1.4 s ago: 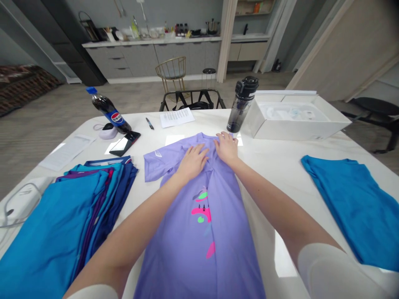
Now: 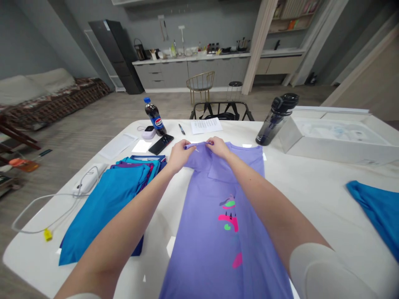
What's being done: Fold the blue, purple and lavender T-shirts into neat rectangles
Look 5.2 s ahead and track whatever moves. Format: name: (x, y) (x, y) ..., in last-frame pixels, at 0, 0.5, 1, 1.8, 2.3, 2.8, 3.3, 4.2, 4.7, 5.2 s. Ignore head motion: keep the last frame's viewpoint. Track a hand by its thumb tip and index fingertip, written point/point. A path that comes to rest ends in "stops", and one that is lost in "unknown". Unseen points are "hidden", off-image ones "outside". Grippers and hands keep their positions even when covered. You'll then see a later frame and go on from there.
lavender T-shirt: (223, 212) (230, 214) (235, 210) (236, 219) (238, 223) (241, 231) (245, 252) (262, 291) (257, 275) (254, 267)
left hand: (196, 147)/(193, 148) (232, 152)/(234, 149) (230, 143)/(228, 143) (238, 169)/(237, 164) (246, 179)/(243, 168) (225, 218)/(220, 207) (199, 271)/(190, 268) outside outside outside
right hand: (207, 145)/(206, 145) (258, 157)/(259, 163) (258, 157)/(257, 158) (267, 178)/(261, 175) (255, 194)/(253, 184) (258, 194)/(258, 184) (226, 239)/(216, 225) outside/(252, 295) outside outside

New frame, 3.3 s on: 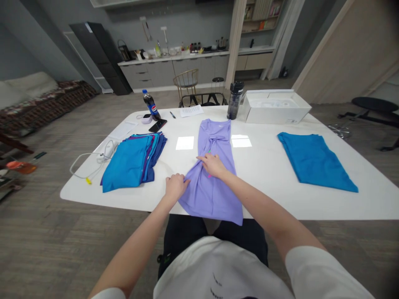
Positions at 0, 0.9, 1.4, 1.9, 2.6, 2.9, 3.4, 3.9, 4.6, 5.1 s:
lavender T-shirt: (214, 168) (216, 167) (216, 167) (216, 166) (218, 146) (217, 151) (217, 140) stops
left hand: (189, 179)/(184, 181) (224, 209)/(228, 207) (202, 203)/(213, 205) (200, 209)/(208, 209) (207, 154)/(210, 154) (210, 143)/(209, 144) (208, 128)/(210, 129) (211, 124)/(210, 120) (214, 132)/(212, 128) (211, 139)/(209, 135)
right hand: (203, 163)/(198, 159) (223, 182)/(215, 179) (231, 205)/(222, 205) (240, 207)/(234, 208) (236, 157)/(231, 157) (224, 144)/(229, 148) (232, 129)/(232, 133) (226, 124)/(229, 121) (222, 140)/(222, 135) (228, 152)/(228, 148)

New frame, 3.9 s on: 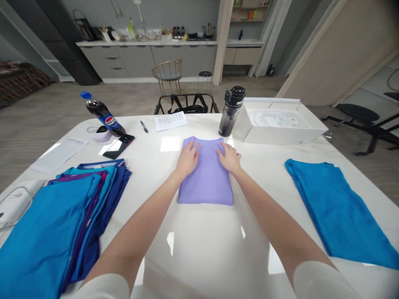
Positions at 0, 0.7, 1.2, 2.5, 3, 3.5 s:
lavender T-shirt: (206, 171) (206, 171) (205, 179) (197, 248) (196, 235) (195, 236)
left hand: (197, 150)/(196, 141) (201, 160)/(199, 151) (197, 173)/(196, 163) (180, 243)/(178, 228) (172, 203)/(170, 197) (163, 200)/(164, 201)
right hand: (219, 148)/(222, 141) (214, 176)/(214, 166) (223, 201)/(223, 191) (226, 245)/(225, 234) (213, 195)/(215, 193) (213, 195)/(212, 192)

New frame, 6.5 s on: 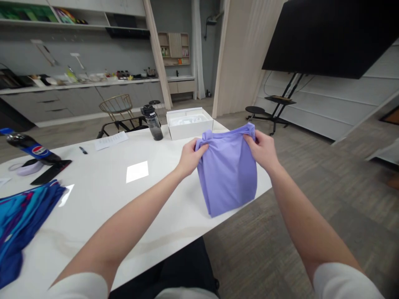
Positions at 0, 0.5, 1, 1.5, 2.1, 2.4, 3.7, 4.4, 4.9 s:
lavender T-shirt: (228, 169) (224, 163) stops
blue T-shirt with white logos: (9, 216) (9, 216) (9, 216) outside hidden outside (114, 210) (110, 215) (104, 214)
left hand: (207, 143)/(206, 146) (199, 161)/(198, 153) (135, 192)/(139, 186) outside outside (46, 230)/(57, 230) (148, 177)/(153, 169) (122, 168)/(127, 167) (132, 174)/(132, 171)
right hand: (243, 134)/(245, 140) (216, 155)/(217, 148) (157, 184)/(155, 182) (57, 228)/(62, 225) (47, 229)/(52, 218) (75, 219)/(67, 218) (156, 214)/(156, 209) (165, 170)/(172, 173) (164, 171)/(170, 173)

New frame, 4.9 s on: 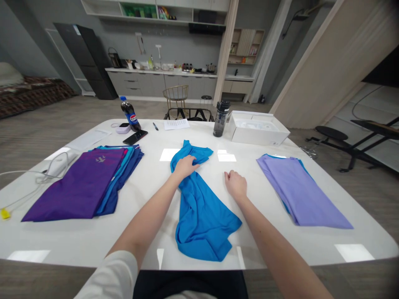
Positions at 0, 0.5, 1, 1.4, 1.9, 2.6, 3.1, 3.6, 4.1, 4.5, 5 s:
blue T-shirt with white logos: (201, 203) (191, 195) (192, 195) (192, 191) (200, 184) (204, 180) (204, 177) (204, 176) (204, 173) (204, 176) (192, 179)
left hand: (198, 165)/(197, 161) (139, 146)/(140, 143) (170, 157)/(171, 153) (171, 154)/(169, 151) (181, 158)/(172, 152) (180, 147)/(174, 143) (192, 153)/(186, 148) (191, 151)/(187, 146) (204, 170)/(208, 170) (205, 182)/(210, 179) (181, 212)/(188, 217)
right hand: (226, 173)/(230, 177) (226, 173)/(230, 178) (179, 159)/(183, 157) (195, 152)/(196, 154) (238, 158)/(241, 153) unknown

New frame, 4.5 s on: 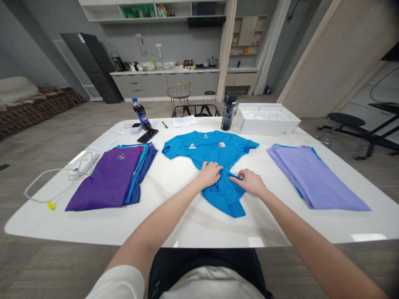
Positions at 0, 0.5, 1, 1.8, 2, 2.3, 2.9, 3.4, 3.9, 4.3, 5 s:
blue T-shirt with white logos: (217, 167) (210, 167) (202, 177) (212, 184) (211, 185) (212, 182) (209, 179) (209, 177) (210, 174) (214, 175) (218, 168)
left hand: (219, 173)/(223, 170) (201, 198)/(207, 202) (188, 216)/(188, 211) (192, 235)/(190, 229) (189, 244)/(187, 237) (195, 193)/(197, 184) (175, 149)/(165, 147) (186, 142)/(183, 139) (173, 141)/(171, 137) (217, 134)/(219, 133) (229, 131)/(229, 131)
right hand: (232, 177)/(239, 179) (209, 206)/(210, 208) (223, 202)/(221, 197) (268, 226)/(265, 217) (283, 232)/(282, 219) (253, 196)/(252, 190) (247, 152)/(256, 152) (236, 138)/(241, 140) (249, 139)/(254, 141) (254, 145)/(257, 144) (246, 129)/(251, 134)

